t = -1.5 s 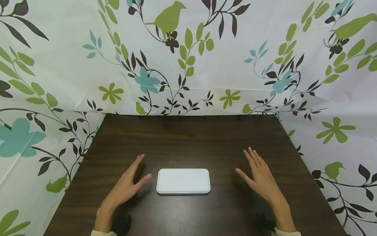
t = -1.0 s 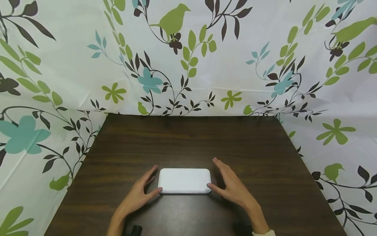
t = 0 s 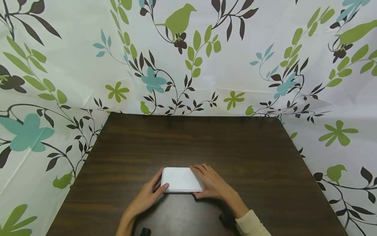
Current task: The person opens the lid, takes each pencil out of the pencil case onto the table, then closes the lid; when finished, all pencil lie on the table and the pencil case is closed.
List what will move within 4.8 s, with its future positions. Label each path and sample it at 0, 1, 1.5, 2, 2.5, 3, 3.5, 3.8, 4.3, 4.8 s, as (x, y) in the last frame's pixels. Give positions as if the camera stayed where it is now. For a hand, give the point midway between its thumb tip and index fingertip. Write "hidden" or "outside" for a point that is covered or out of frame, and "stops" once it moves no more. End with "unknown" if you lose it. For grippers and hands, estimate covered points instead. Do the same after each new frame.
white pencil case lid: (186, 178) (184, 177) (186, 161) (186, 155) stops
right hand: (189, 183) (190, 181) (194, 161) (190, 146) (193, 148) (192, 171) (193, 176) stops

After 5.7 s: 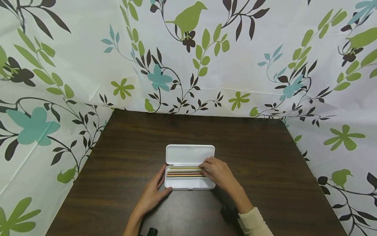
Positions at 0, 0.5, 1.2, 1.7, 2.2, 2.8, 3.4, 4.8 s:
yellow pencil: (191, 168) (201, 164) (230, 159) (247, 158) (247, 160) (246, 166) (247, 168) (257, 163)
right hand: (199, 172) (211, 167) (238, 163) (255, 164) (256, 165) (252, 169) (251, 172) (196, 178)

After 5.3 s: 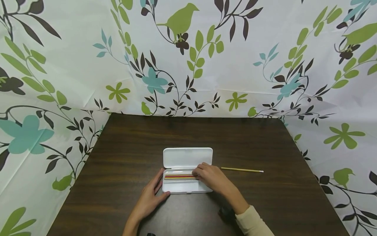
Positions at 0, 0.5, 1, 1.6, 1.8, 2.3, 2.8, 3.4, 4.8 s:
yellow pencil: (187, 175) (187, 175) (187, 175) (194, 173) (202, 170) (218, 166) (228, 165) (237, 164) (243, 171)
right hand: (193, 179) (193, 179) (193, 179) (202, 175) (210, 174) (226, 170) (236, 169) (247, 168) (252, 175)

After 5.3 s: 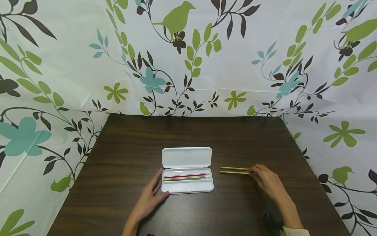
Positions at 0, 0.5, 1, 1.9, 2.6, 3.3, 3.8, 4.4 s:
right hand: (250, 177) (250, 177) (250, 177) (239, 171) (209, 168) (196, 174) (194, 176) (194, 179)

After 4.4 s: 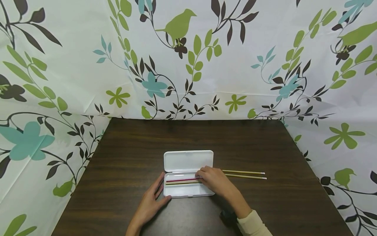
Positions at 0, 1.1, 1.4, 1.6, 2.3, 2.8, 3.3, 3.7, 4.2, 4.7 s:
red pencil: (188, 180) (188, 179) (191, 175) (196, 174) (219, 172) (236, 171) (250, 169) (250, 171) (247, 179) (246, 183)
right hand: (196, 182) (196, 182) (199, 178) (204, 177) (227, 175) (243, 175) (258, 173) (258, 175) (254, 183) (254, 185)

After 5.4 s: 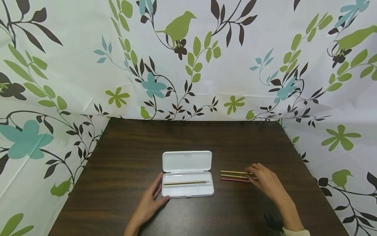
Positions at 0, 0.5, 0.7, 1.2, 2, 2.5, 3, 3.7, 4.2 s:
yellow pencil: (186, 183) (186, 183) (186, 183) (186, 183) (186, 181) (186, 178) (197, 175) (215, 173) (227, 173)
right hand: (246, 178) (218, 175) (209, 176) (198, 182) (195, 183) (197, 180) (209, 176) (227, 177) (241, 178)

